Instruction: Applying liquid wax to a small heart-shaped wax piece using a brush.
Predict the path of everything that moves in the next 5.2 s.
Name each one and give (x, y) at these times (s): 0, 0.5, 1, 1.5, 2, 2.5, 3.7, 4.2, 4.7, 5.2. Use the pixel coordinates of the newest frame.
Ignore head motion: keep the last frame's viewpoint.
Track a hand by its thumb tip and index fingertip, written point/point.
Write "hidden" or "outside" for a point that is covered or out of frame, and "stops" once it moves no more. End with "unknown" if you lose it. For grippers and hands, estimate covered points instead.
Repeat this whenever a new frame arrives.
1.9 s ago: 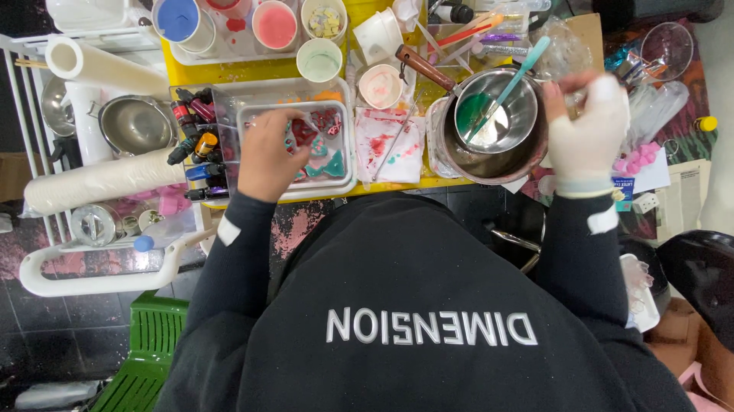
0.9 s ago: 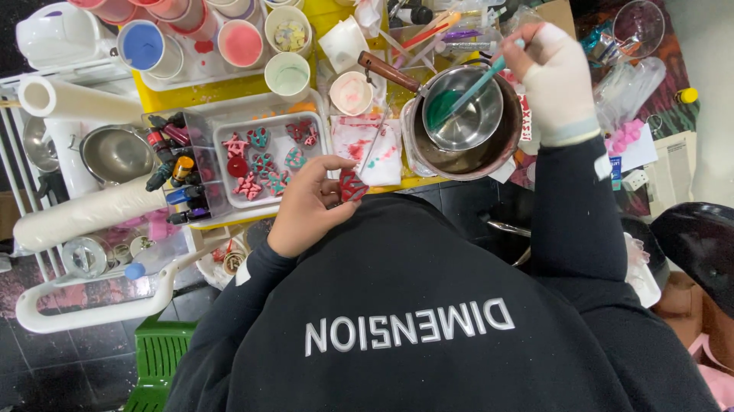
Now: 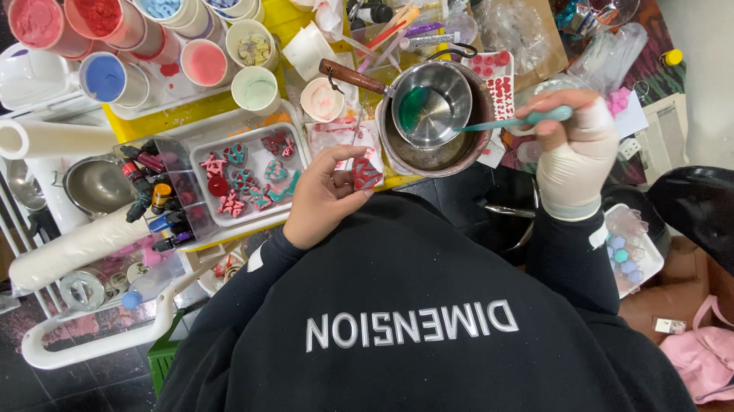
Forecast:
teal plastic dropper: (514, 121) (528, 131) (458, 170) (451, 170) (462, 181) (454, 179) (451, 176) (450, 185) stops
right hand: (541, 124)/(544, 114) (601, 151)/(583, 118) (523, 194)/(510, 155) (512, 195)/(501, 156) (528, 210)/(520, 173) (519, 205)/(509, 171) (512, 200)/(506, 168) (512, 211)/(500, 177) (502, 209)/(490, 176) (508, 211)/(494, 174)

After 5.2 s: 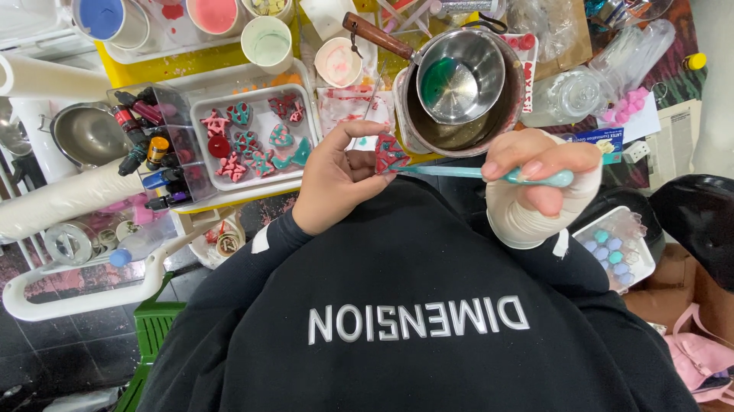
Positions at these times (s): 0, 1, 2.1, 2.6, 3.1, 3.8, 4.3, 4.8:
teal plastic dropper: (484, 173) (466, 164) (515, 146) (486, 152) (481, 153) (482, 154) (540, 147) (550, 133)
red heart-shaped wax piece: (390, 156) (390, 156) (389, 164) (390, 172) (389, 173) (389, 173) (381, 169) (312, 156)
left hand: (387, 176)/(382, 128) (386, 176)/(383, 129) (383, 184)/(388, 135) (379, 193)/(385, 133) (380, 192)/(378, 124) (381, 191)/(379, 125) (373, 189)/(378, 129) (312, 175)/(306, 133)
right hand: (550, 210)/(537, 169) (527, 194)/(520, 157) (599, 178)/(585, 136) (549, 182)/(544, 139) (542, 183)/(538, 143) (544, 184)/(537, 146) (629, 189)/(615, 144) (646, 162)/(636, 128)

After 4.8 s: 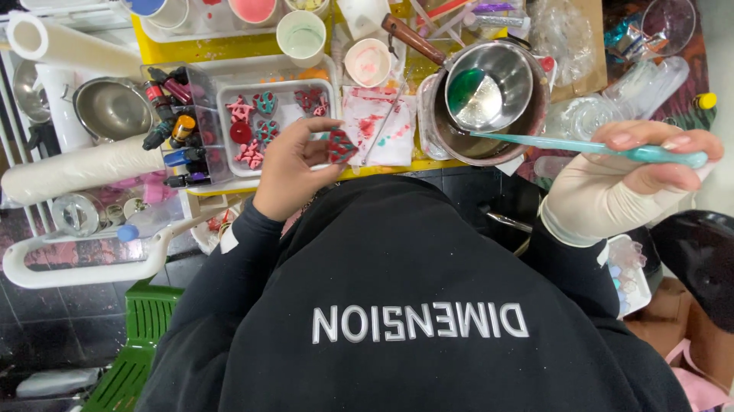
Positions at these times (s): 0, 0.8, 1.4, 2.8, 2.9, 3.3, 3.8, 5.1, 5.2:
teal plastic dropper: (585, 148) (617, 131) (624, 136) (625, 134) (627, 134) (627, 136) (631, 140) (575, 110) (568, 107)
red heart-shaped wax piece: (341, 147) (283, 115) (290, 112) stops
red tree-shaped wax piece: (307, 98) (307, 98) (307, 98) (307, 98) (307, 98) (307, 98) (307, 98) (313, 102) (330, 112)
left hand: (339, 165)/(338, 123) (283, 132)/(274, 101) (285, 128)/(273, 93) (285, 137)/(274, 97) (271, 124)/(264, 90) (320, 133)/(292, 99) (323, 139)/(296, 106) (326, 122)/(312, 90) (342, 130)/(333, 96)
right hand: (681, 183)/(673, 150) (710, 157)/(682, 138) (709, 165)/(690, 140) (710, 164)/(699, 138) (716, 163)/(701, 138) (717, 161)/(692, 143) (719, 167)/(693, 149) (635, 124)/(626, 112) (614, 121)/(614, 106)

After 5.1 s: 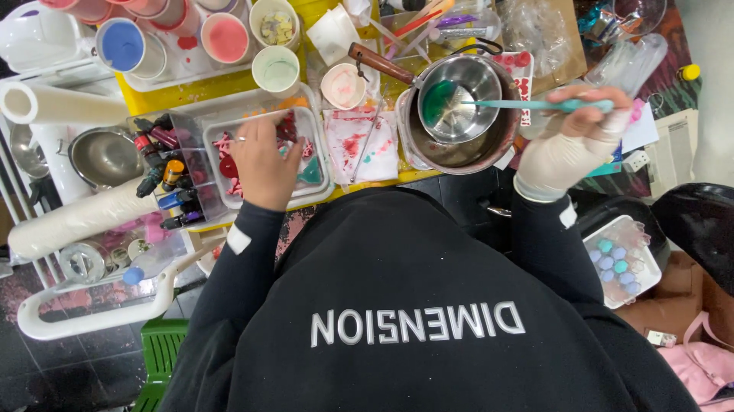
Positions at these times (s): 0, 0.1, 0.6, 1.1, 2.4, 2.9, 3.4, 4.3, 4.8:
teal plastic dropper: (533, 104) (525, 102) (498, 102) (480, 99) (481, 104) (480, 100) (479, 100) (504, 106) (506, 104)
red tree-shaped wax piece: (287, 127) (303, 135) (354, 161) (361, 163) (361, 161) (362, 161) (363, 161) (373, 167) (377, 165)
left hand: (302, 144)/(283, 116) (317, 151)/(302, 120) (367, 179)/(359, 140) (371, 184)/(363, 146) (372, 182)/(364, 140) (372, 182)/(364, 142) (373, 181)/(366, 141) (385, 186)/(379, 139) (383, 184)/(381, 137)
right hand: (590, 111)/(583, 100) (569, 111)/(570, 96) (524, 102)/(534, 94) (500, 87)/(509, 90) (495, 98)/(501, 102) (493, 92)/(503, 96) (491, 95)/(500, 95) (527, 113)/(535, 97) (526, 108)/(535, 96)

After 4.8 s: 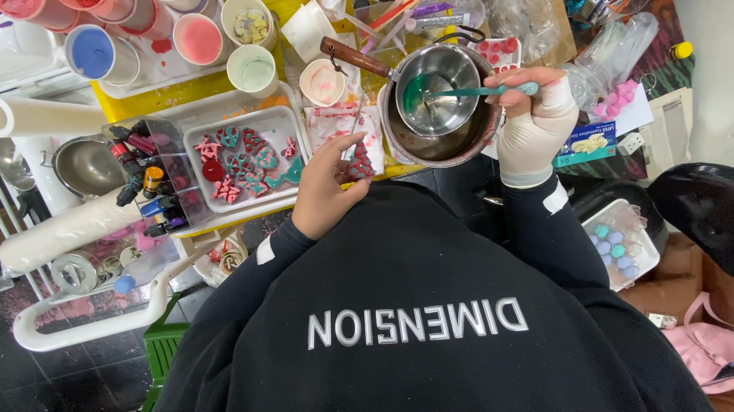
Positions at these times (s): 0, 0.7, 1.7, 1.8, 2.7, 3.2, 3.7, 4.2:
teal plastic dropper: (484, 92) (510, 87) (495, 148) (493, 149) (480, 145) (502, 163) (484, 160) (481, 159)
red tree-shaped wax piece: (359, 162) (375, 157) (392, 165) (390, 166) (385, 165) (381, 159) stops
left hand: (367, 180)/(361, 133) (384, 175)/(360, 109) (398, 187)/(373, 97) (397, 190)/(373, 100) (390, 190)/(367, 102) (391, 184)/(355, 99) stops
right hand: (504, 94)/(514, 81) (538, 90)/(543, 81) (560, 180)/(564, 140) (557, 181)/(561, 142) (540, 172)/(548, 136) (563, 198)/(570, 162) (543, 195)/(547, 160) (543, 193)/(546, 156)

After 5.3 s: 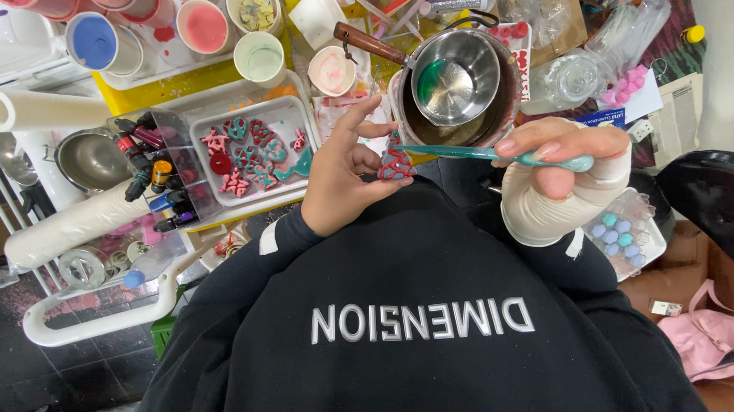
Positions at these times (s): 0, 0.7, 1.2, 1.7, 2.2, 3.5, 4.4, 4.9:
teal plastic dropper: (493, 154) (498, 170) (485, 161) (486, 161) (518, 168) (500, 167) (480, 174) (476, 171)
right hand: (554, 188)/(556, 149) (565, 206)/(564, 169) (546, 192)/(543, 156) (547, 193)/(545, 157) (584, 203)/(589, 165) (562, 198)/(557, 164) (537, 209)/(532, 171) (534, 208)/(529, 168)

